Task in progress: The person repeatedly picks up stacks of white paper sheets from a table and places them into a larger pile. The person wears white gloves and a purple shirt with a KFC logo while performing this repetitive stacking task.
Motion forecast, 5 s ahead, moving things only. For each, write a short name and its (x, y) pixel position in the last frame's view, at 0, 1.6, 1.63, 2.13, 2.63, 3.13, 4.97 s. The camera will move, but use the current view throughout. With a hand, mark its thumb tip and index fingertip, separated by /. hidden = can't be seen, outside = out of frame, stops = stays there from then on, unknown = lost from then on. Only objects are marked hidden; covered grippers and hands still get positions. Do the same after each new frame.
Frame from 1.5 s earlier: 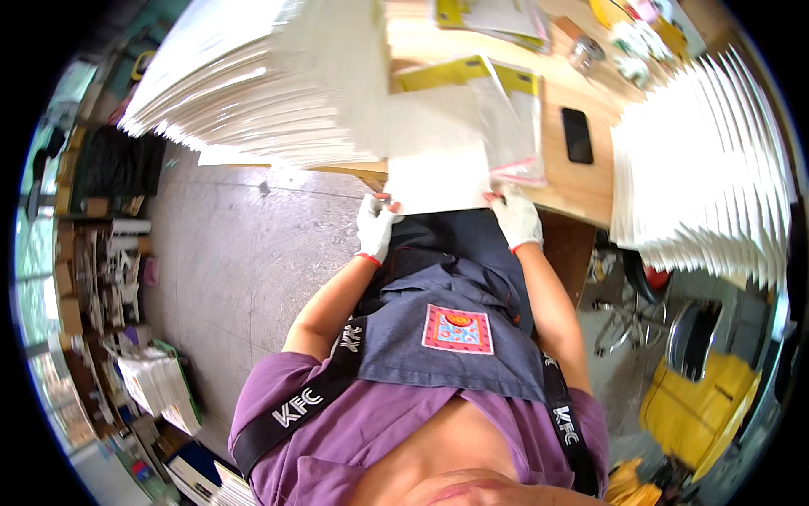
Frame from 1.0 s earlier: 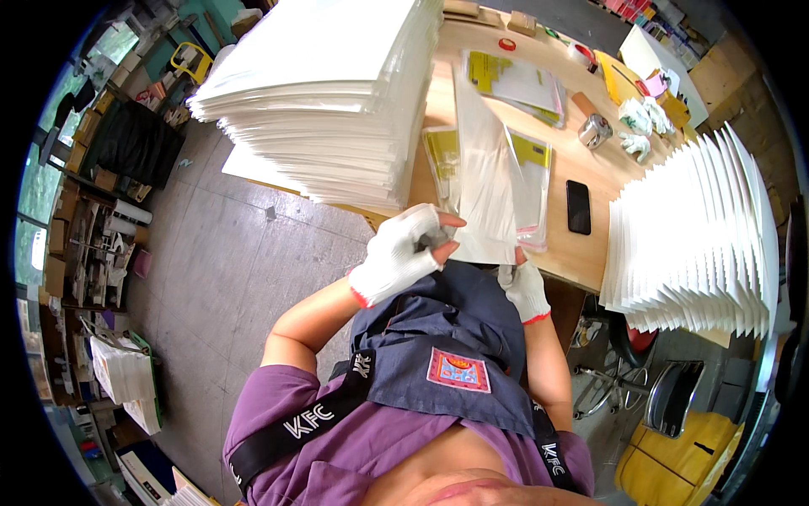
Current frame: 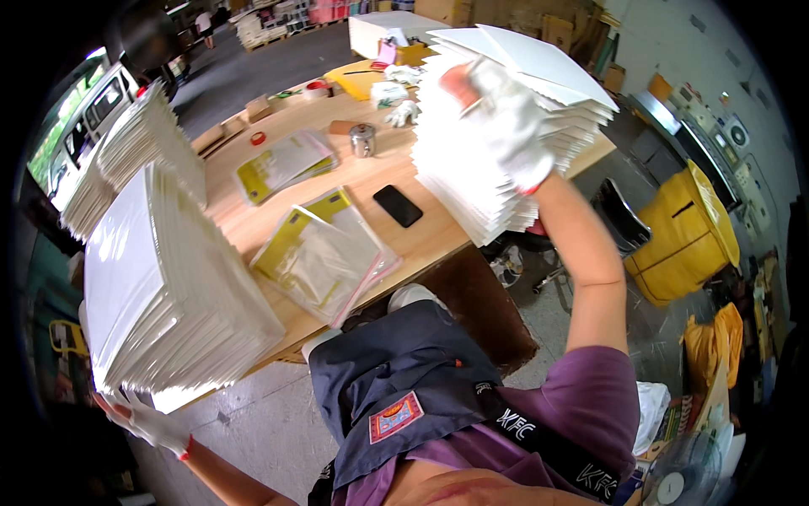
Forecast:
white paper sheet: (531, 61) (527, 115) (469, 175) (412, 277) (408, 297) (397, 292) (339, 276)
clear plastic sleeve with yellow header: (316, 263) (320, 254) (318, 256) (313, 252) (312, 253) (314, 249) (338, 276)
left hand: (115, 394)/(97, 389) (327, 300)/(326, 287) (326, 300)/(324, 288) (313, 298)/(316, 287) (312, 301)/(315, 292) (316, 302)/(322, 284) (334, 352)/(337, 351)
right hand: (459, 86)/(454, 83) (597, 166)/(587, 154) (577, 185)/(568, 170) (464, 282)/(459, 276) (462, 289)/(453, 285) (449, 295)/(444, 291) (509, 308)/(515, 304)

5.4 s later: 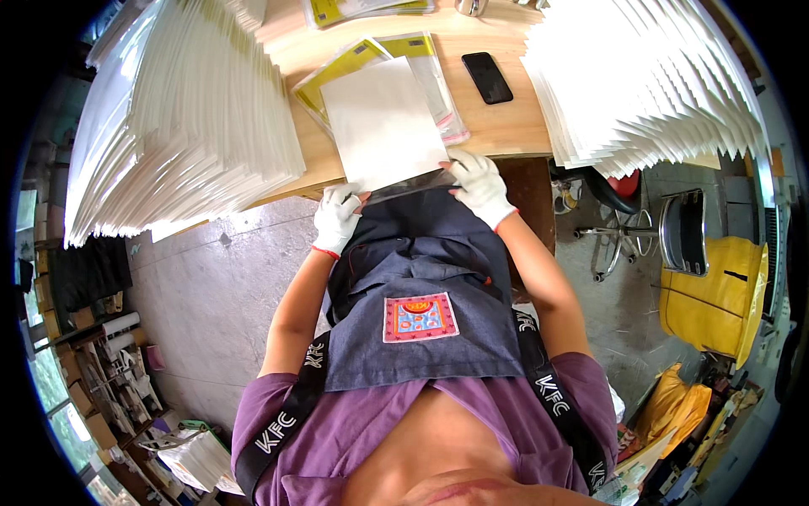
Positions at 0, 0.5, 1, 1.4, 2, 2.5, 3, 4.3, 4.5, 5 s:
white paper sheet: (383, 123) (376, 131) (321, 199) (74, 111) (102, 99) stops
white paper sheet: hidden hidden hidden hidden hidden (701, 28) hidden (431, 162) (436, 164) (403, 121)
clear plastic sleeve with yellow header: (383, 123) (376, 131) (321, 199) (74, 111) (102, 99) stops
clear plastic sleeve with yellow header: hidden hidden (357, 102) (357, 102) (357, 102) (357, 102) (378, 98) (356, 95) (363, 97) (396, 116)
left hand: (363, 200)/(362, 195) (338, 185)/(339, 175) (202, 256)/(225, 209) unknown
right hand: (453, 186)/(451, 168) (455, 165)/(449, 178) (392, 212)/(397, 241) outside outside (764, 147)/(749, 132) (775, 186)/(775, 174) (494, 190)/(488, 184) (501, 200)/(491, 193) (451, 182)/(445, 172)

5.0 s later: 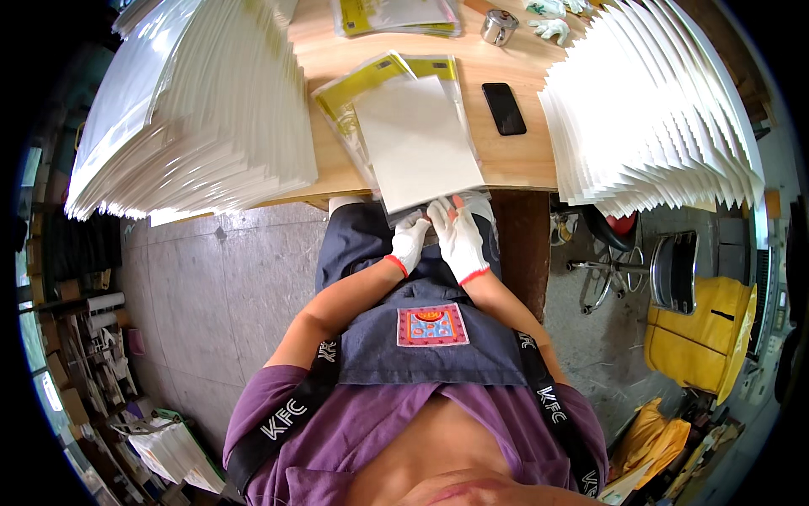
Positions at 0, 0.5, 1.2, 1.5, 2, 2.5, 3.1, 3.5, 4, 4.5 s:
white paper sheet: (417, 142) (410, 136) (403, 147) (403, 145) (388, 156) (378, 166) (346, 90) (106, 82) (125, 74) (125, 74)
white paper sheet: hidden hidden hidden hidden hidden hidden (745, 85) (745, 85) (745, 85) (729, 76)
clear plastic sleeve with yellow header: (412, 137) (410, 137) (403, 147) (404, 145) (389, 156) (378, 167) (343, 90) (104, 83) (125, 74) (125, 74)
left hand: (425, 220)/(431, 215) (379, 212)/(388, 213) (364, 221)/(366, 214) (372, 216)/(368, 213) (336, 211)/(336, 202) (322, 204)/(324, 196) (262, 218)/(250, 186) (69, 195)/(70, 164) (151, 242)/(145, 231) (321, 213)/(320, 199)
right hand: (458, 207)/(452, 196) (394, 219)/(396, 210) (511, 246)/(520, 244) (457, 208)/(462, 194) (472, 202)/(468, 214) (511, 238)/(515, 235) (428, 150)/(421, 156) (173, 42)/(201, 59) (585, 41)/(578, 47) (747, 166)/(746, 146)

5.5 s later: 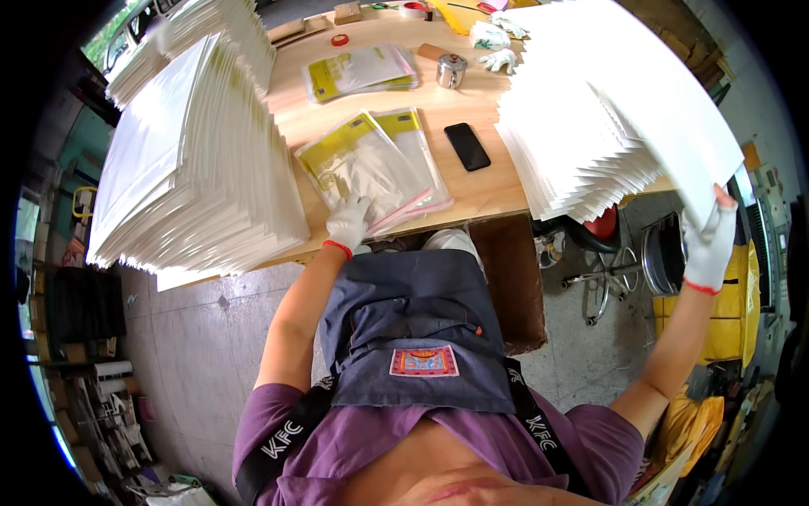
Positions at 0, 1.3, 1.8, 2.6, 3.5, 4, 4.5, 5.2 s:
white paper sheet: (651, 95) (424, 230) (405, 215) (375, 190) (374, 197) (363, 194) (133, 124) (145, 137)
clear plastic sleeve with yellow header: (363, 171) (356, 170) (388, 197) (375, 190) (374, 197) (363, 194) (133, 124) (145, 137)
left hand: (360, 223)/(366, 207) (368, 211)/(346, 198) (416, 261)/(417, 251) (361, 262)/(368, 261) (356, 265)/(354, 266) (336, 243)/(330, 231) (81, 266)/(62, 234) (185, 302)/(177, 296)
right hand: (715, 185)/(702, 172) (473, 269)/(465, 267) (440, 264)/(431, 259) (380, 266)/(380, 262) (437, 236)/(440, 229) (424, 236)/(425, 247) (258, 117)/(273, 138) (513, 107)/(493, 116)

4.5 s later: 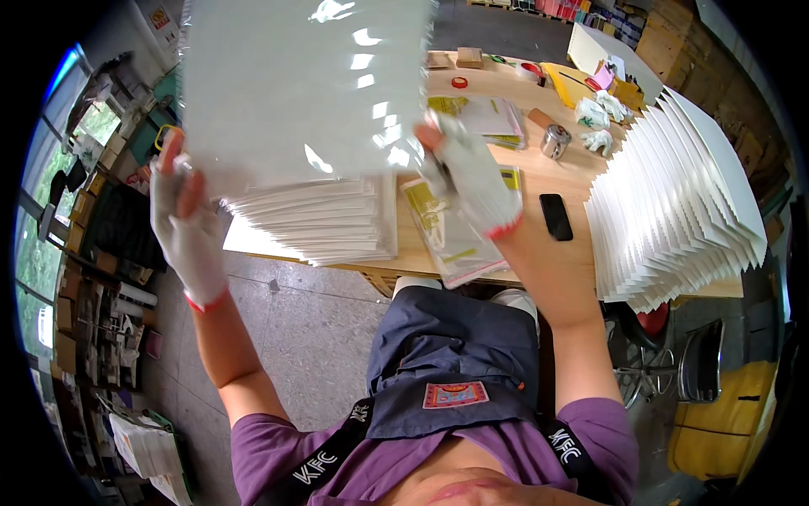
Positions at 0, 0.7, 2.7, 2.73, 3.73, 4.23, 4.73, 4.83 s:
white paper sheet: (303, 82) (316, 115) stops
white paper sheet: (720, 164) (720, 164) (510, 289) (511, 290) (494, 284) (472, 234) stops
clear plastic sleeve with yellow header: (303, 82) (316, 115) stops
clear plastic sleeve with yellow header: (453, 234) (453, 234) (467, 204) (469, 204) (472, 221) (474, 233) stops
left hand: (198, 176)/(185, 138) (257, 265)/(250, 256) (433, 248)/(449, 239) (433, 248)/(451, 239) (493, 303)/(497, 291) (439, 299)/(445, 296) (430, 290)/(434, 294) (428, 293)/(433, 297)
right hand: (420, 132)/(425, 155) (621, 195)/(603, 198) (544, 323)/(541, 315) (545, 322)/(541, 314) (511, 328)/(505, 323) (475, 302)/(466, 297) (514, 291)/(509, 292) (580, 302)/(573, 304)

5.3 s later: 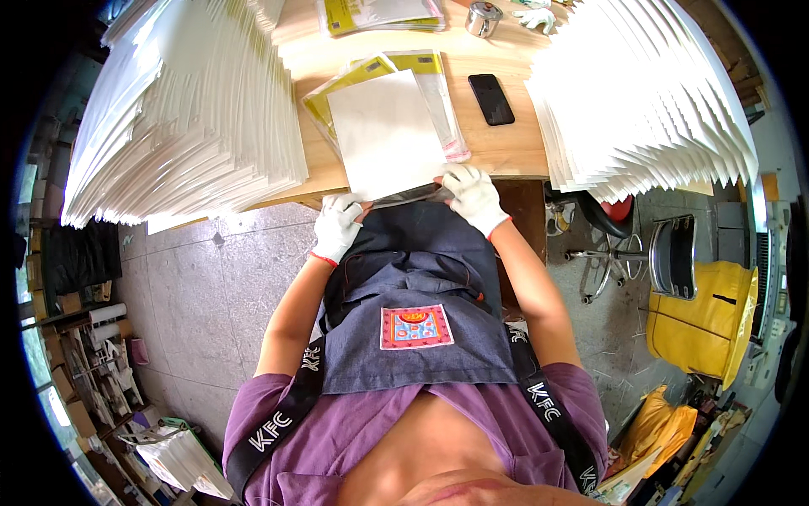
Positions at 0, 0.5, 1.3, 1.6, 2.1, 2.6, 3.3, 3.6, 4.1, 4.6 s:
white paper sheet: (386, 135) (369, 143) (91, 106) (128, 55) stops
white paper sheet: hidden hidden hidden hidden (713, 52) (716, 85) (465, 211) (453, 199) (446, 185) (429, 196)
clear plastic sleeve with yellow header: (386, 135) (369, 143) (91, 106) (128, 55) stops
clear plastic sleeve with yellow header: hidden hidden (374, 125) (374, 125) (374, 125) (382, 110) (364, 109) (375, 111) (370, 108) (372, 121)
left hand: (364, 210)/(361, 208) (334, 194)/(333, 184) (68, 208)/(67, 176) (127, 248)/(123, 232) (366, 184)/(364, 162) (377, 163)/(376, 153) (344, 166)/(351, 154) (348, 171)/(357, 160) (359, 162)/(366, 137) (418, 199)/(422, 187)
right hand: (450, 199)/(444, 183) (441, 183)/(435, 194) (170, 46)/(184, 72) (514, 51)/(519, 38) (734, 132)/(735, 117) (765, 221)/(743, 219) (549, 228)/(537, 212) (512, 231)/(506, 220) (490, 228)/(484, 224) (475, 238)/(467, 231)

